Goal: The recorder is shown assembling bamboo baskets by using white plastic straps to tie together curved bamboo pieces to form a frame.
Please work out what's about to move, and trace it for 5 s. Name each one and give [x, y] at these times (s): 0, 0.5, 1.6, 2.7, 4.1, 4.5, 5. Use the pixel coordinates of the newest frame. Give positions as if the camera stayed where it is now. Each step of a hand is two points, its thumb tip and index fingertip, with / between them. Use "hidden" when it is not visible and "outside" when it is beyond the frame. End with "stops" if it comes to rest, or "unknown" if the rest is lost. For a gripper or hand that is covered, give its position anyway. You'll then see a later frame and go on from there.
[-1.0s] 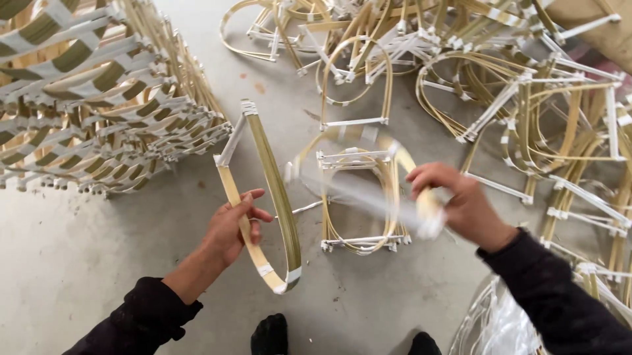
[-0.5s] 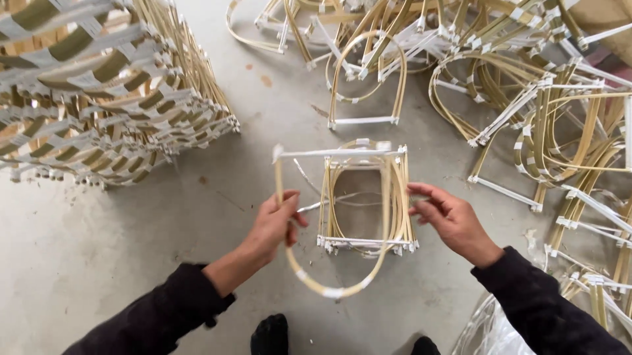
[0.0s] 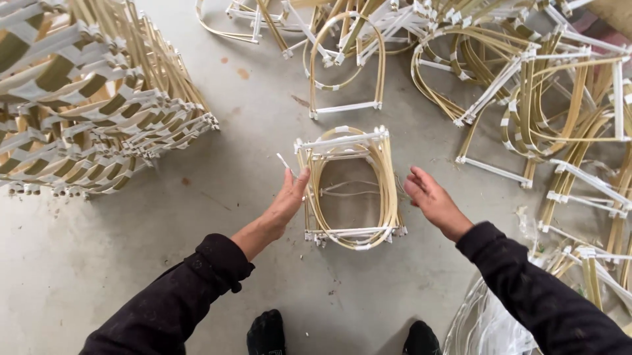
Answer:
U-shaped bamboo frame with white strap: [344, 192] [351, 198] [349, 256] hidden hidden hidden hidden
U-shaped bamboo frame with white strap: [502, 141] [502, 141] [496, 148] [375, 254] hidden hidden hidden
U-shaped bamboo frame with white strap: hidden hidden hidden hidden outside outside [606, 273]
U-shaped bamboo frame with white strap: hidden hidden hidden hidden [630, 121] [606, 189] [616, 212]
left hand: [308, 171]/[285, 172] [314, 174]/[312, 171] [306, 232]/[323, 238] [299, 208]/[309, 208] [602, 213]/outside [586, 215]/[608, 198] [534, 204]/[562, 193]
right hand: [408, 187]/[410, 167] [407, 191]/[383, 188] [482, 198]/[487, 180] [427, 145]/[432, 124] [602, 228]/[601, 220] [598, 324]/outside [599, 245]/[561, 237]

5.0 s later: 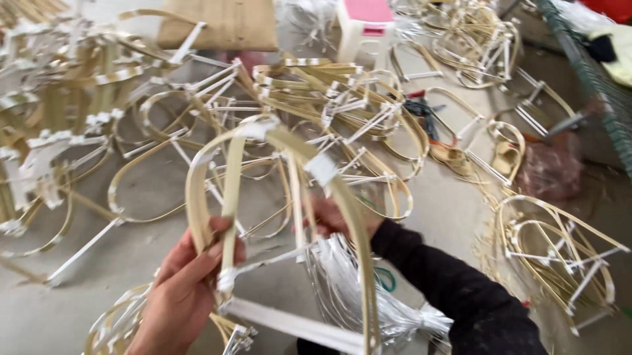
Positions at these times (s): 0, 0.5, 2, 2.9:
U-shaped bamboo frame with white strap: [291, 242] [241, 253] outside outside
U-shaped bamboo frame with white strap: [259, 207] [233, 247] [196, 329] [217, 351]
left hand: [212, 250]/[224, 224] [185, 261]/[196, 237] outside outside
right hand: [311, 205]/[301, 214] [442, 175]/[434, 172] [245, 281]/[222, 274] [274, 336]/[261, 302]

